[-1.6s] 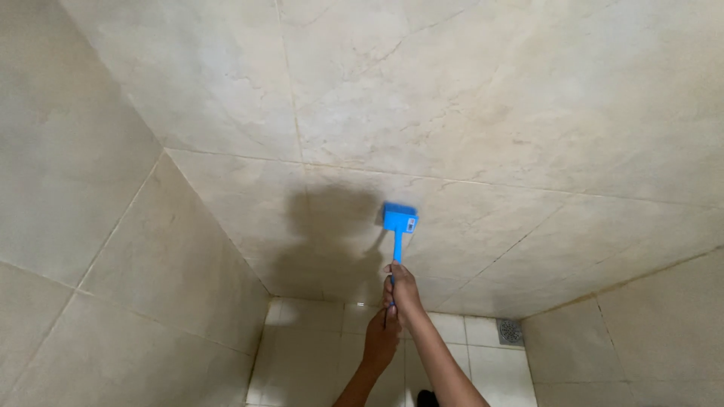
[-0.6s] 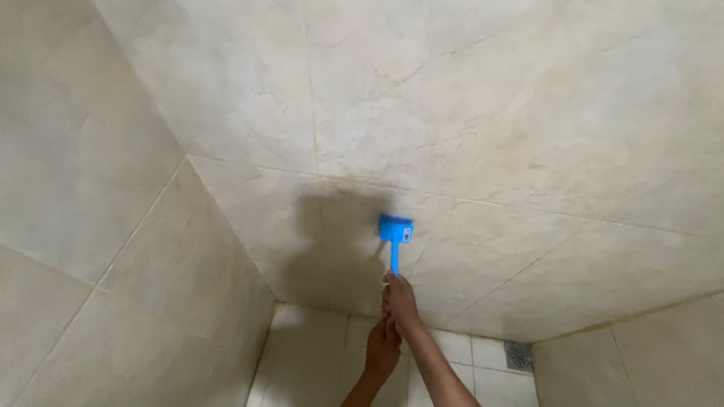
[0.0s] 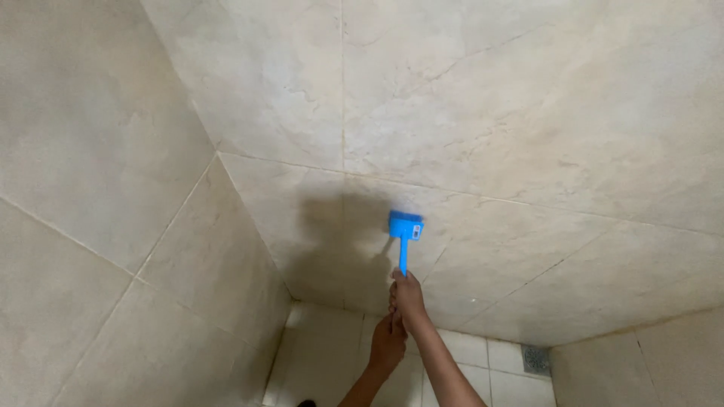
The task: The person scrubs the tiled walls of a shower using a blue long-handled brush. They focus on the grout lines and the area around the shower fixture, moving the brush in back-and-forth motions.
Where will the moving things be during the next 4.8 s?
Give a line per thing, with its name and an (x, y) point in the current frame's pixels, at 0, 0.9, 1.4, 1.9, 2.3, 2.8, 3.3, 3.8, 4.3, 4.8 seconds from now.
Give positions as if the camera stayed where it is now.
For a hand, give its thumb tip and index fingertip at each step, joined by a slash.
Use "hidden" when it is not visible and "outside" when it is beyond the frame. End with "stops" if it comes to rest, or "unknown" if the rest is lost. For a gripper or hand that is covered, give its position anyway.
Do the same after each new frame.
blue long-handled scrub brush: (403, 258) (369, 241) (357, 236) (339, 235) (335, 245) (321, 241) (298, 233) (276, 229) (257, 222) (249, 219)
left hand: (398, 312)/(406, 331) (362, 299)/(368, 316) (350, 295)/(356, 312) (335, 294)/(343, 309) (334, 296)/(340, 310) (322, 293)/(329, 306) (297, 288)/(305, 302) (272, 282)/(283, 295) (256, 276)/(266, 288) (249, 270)/(264, 282)
right hand: (398, 268)/(393, 277) (358, 254)/(354, 262) (344, 252)/(343, 261) (326, 252)/(329, 261) (321, 256)/(324, 265) (308, 252)/(312, 262) (281, 249)/(285, 257) (259, 243)/(263, 253) (244, 239)/(247, 245) (241, 238)/(244, 241)

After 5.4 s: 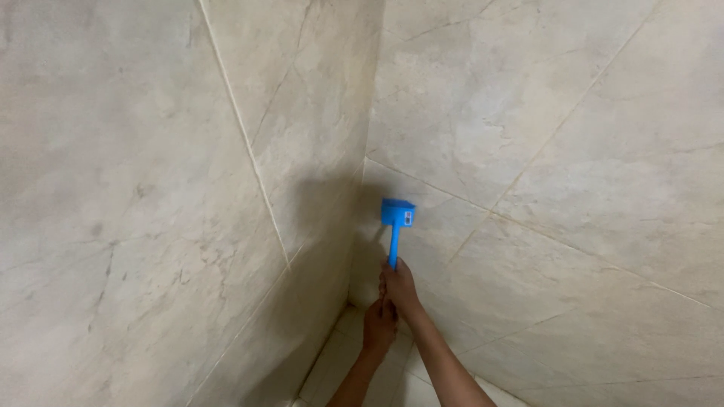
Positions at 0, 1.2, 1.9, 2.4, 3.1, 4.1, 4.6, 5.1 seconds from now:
blue long-handled scrub brush: (394, 246) (387, 248) (444, 295) (481, 320) (528, 347) (566, 381) (582, 383) (608, 379)
left hand: (388, 298)/(396, 316) (385, 301)/(392, 311) (435, 349)/(438, 366) (467, 369)/(470, 393) (511, 399)/outside outside outside outside
right hand: (384, 262)/(386, 268) (379, 264)/(377, 268) (432, 308)/(429, 311) (466, 329)/(463, 337) (514, 356)/(511, 364) (552, 387)/(547, 390) (571, 385)/(562, 388) (590, 389)/(581, 392)

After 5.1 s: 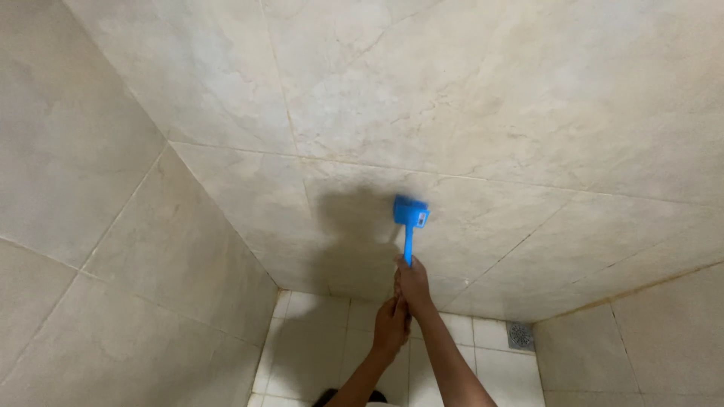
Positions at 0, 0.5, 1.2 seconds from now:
blue long-handled scrub brush: (408, 246) (392, 252) (393, 251)
left hand: (402, 299)/(408, 316) (387, 301)/(398, 313) (383, 305)/(390, 318)
right hand: (398, 260)/(395, 265) (382, 260)/(386, 271) (381, 264)/(383, 273)

